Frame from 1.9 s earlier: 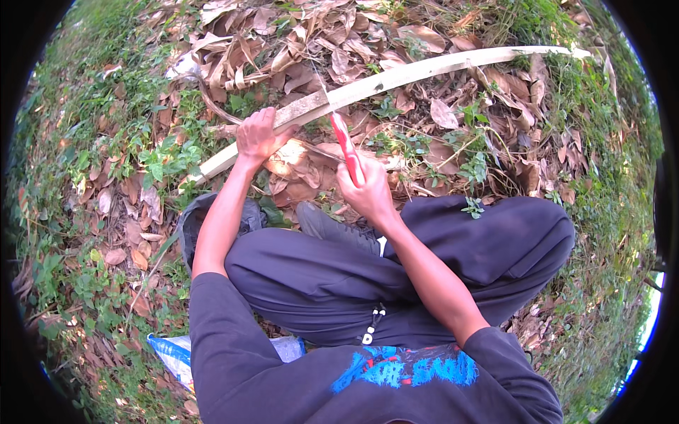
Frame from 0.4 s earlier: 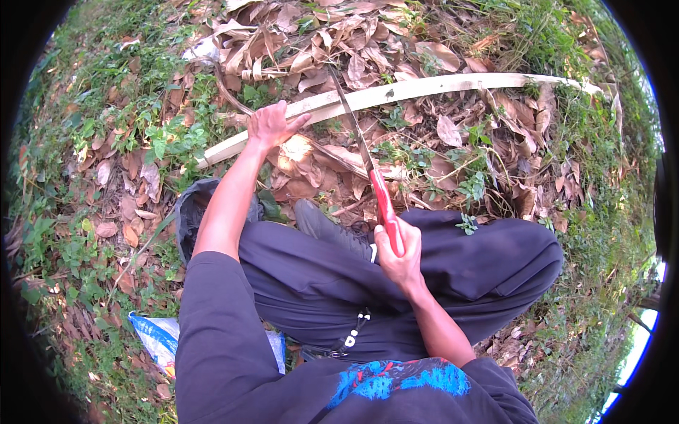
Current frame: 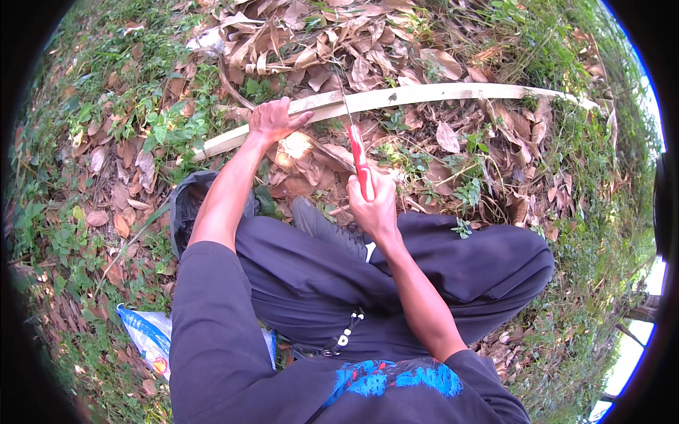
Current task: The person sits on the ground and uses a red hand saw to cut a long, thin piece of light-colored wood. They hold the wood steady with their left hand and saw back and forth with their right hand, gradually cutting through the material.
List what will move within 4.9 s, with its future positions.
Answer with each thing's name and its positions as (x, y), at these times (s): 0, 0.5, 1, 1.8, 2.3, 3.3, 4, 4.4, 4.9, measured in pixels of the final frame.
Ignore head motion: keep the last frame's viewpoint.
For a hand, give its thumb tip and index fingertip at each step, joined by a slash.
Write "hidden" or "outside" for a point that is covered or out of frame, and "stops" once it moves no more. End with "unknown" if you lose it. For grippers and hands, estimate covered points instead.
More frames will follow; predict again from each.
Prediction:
red-handled hand saw: (353, 132) (361, 143) (368, 178) (359, 149) (363, 153) (358, 142) (367, 178) (359, 138) (366, 167)
left hand: (311, 116)/(282, 114) (312, 116)/(283, 115) (311, 115)/(282, 114) (291, 131)/(287, 98) (299, 130)/(298, 98) (298, 125)/(300, 101) (301, 126)/(297, 101) (300, 125)/(297, 101) (293, 126)/(294, 101)
right hand: (354, 181)/(360, 194) (363, 195)/(368, 208) (369, 231)/(370, 239) (360, 202)/(366, 212) (364, 203)/(369, 214) (358, 191)/(364, 206) (363, 236)/(367, 243) (363, 188)/(367, 201) (365, 223)/(370, 236)

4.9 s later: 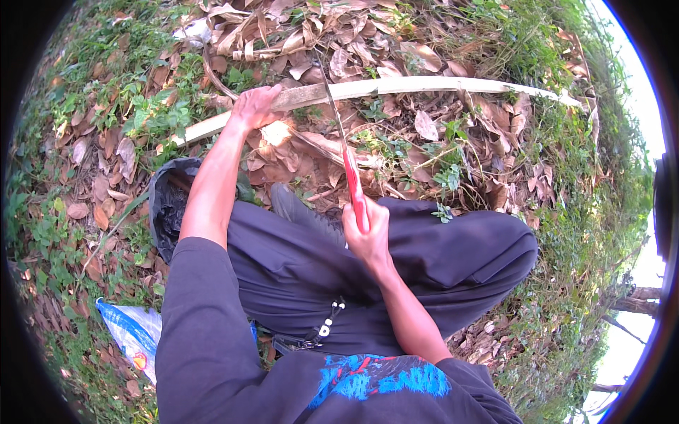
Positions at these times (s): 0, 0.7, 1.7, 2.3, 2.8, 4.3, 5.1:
red-handled hand saw: (347, 149) (340, 150) (336, 145) (340, 137) (335, 169) (340, 170) (334, 134)
left hand: (274, 114)/(276, 89) (274, 112)/(273, 93) (294, 112)/(272, 95) stops
right hand: (345, 206)/(350, 219) (338, 207)/(342, 216) (334, 201)/(338, 207) (331, 190)/(333, 196) (330, 225)/(336, 230) (336, 224)/(341, 228) (329, 189)/(332, 193)

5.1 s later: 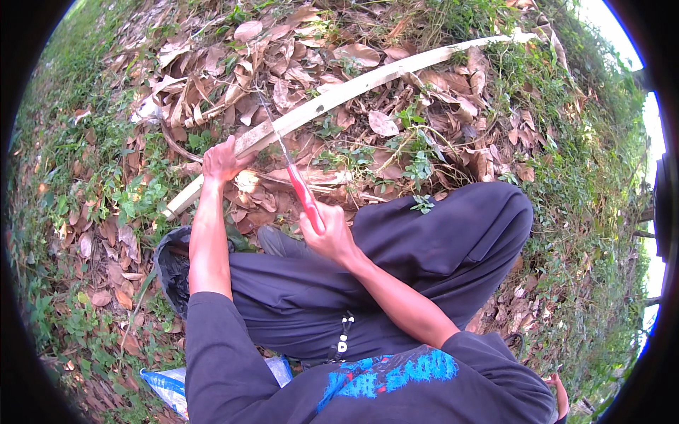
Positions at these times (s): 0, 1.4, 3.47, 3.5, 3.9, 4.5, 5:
red-handled hand saw: (292, 167) (294, 170) (317, 201) (318, 199) (291, 162) (287, 163) (294, 167)
right hand: (304, 219)/(309, 221) (307, 219)/(316, 224) (333, 255)/(342, 266) (332, 247)/(340, 258) (305, 208)/(313, 220) (303, 211)/(310, 220) (310, 218)/(318, 226)

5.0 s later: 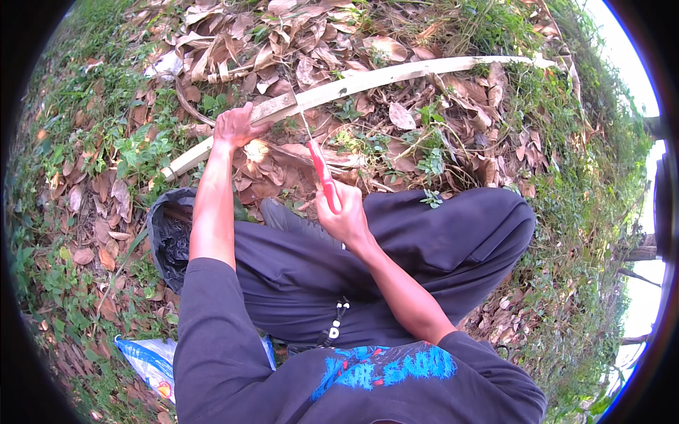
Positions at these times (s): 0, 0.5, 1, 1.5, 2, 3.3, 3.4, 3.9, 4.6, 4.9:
red-handled hand saw: (311, 142) (319, 180) (325, 190) (309, 136) (300, 126) (305, 133) (312, 145) (354, 165) (327, 168) (327, 168)
left hand: (271, 124)/(246, 115) (270, 124)/(244, 116) (271, 126)/(244, 117) (271, 126)/(246, 117) (271, 126)/(245, 118) (266, 131)/(245, 114) (264, 132)/(246, 112) (257, 126)/(253, 103) (263, 121)/(254, 109) (263, 123)/(255, 102)
right hand: (320, 195)/(326, 204) (328, 236)/(334, 242) (331, 243)/(337, 246) (312, 192)/(320, 201) (306, 176)/(313, 185) (313, 183)/(318, 189) (316, 198)/(321, 202) (357, 231)/(363, 239) (334, 233)/(341, 236) (335, 232)/(340, 234)

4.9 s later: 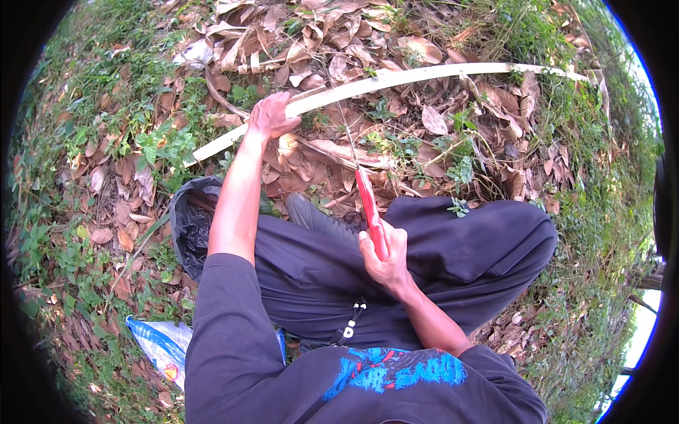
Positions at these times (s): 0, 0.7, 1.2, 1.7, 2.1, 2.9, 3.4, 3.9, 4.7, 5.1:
red-handled hand saw: (359, 169) (357, 176) (359, 178) (359, 179) (358, 178) (356, 181) (358, 178) (348, 175) (353, 159) (343, 136)
right hand: (361, 234)/(366, 237) (360, 238)/(366, 241) (361, 241)/(366, 241) (361, 242)/(365, 242) (360, 241)/(365, 243) (357, 239)/(361, 243) (360, 237)/(364, 239) (350, 241)/(354, 241) (355, 223)/(358, 227) (346, 191)/(349, 196)

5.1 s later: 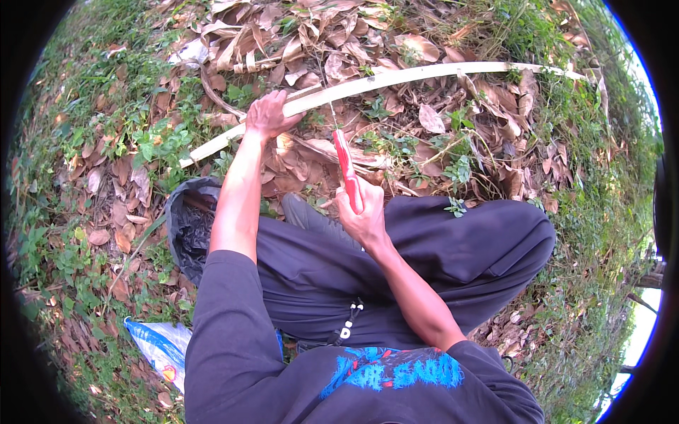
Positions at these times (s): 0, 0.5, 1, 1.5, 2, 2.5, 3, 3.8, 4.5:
red-handled hand saw: (338, 135) (343, 139) (341, 138) (343, 144) (340, 148) (342, 146) (344, 153) stops
right hand: (341, 191)/(344, 195) (346, 196)/(347, 201) (344, 196)/(346, 201) (346, 198)/(349, 203) (343, 205)/(340, 205) (345, 206)/(350, 213) (348, 212)/(352, 217) stops

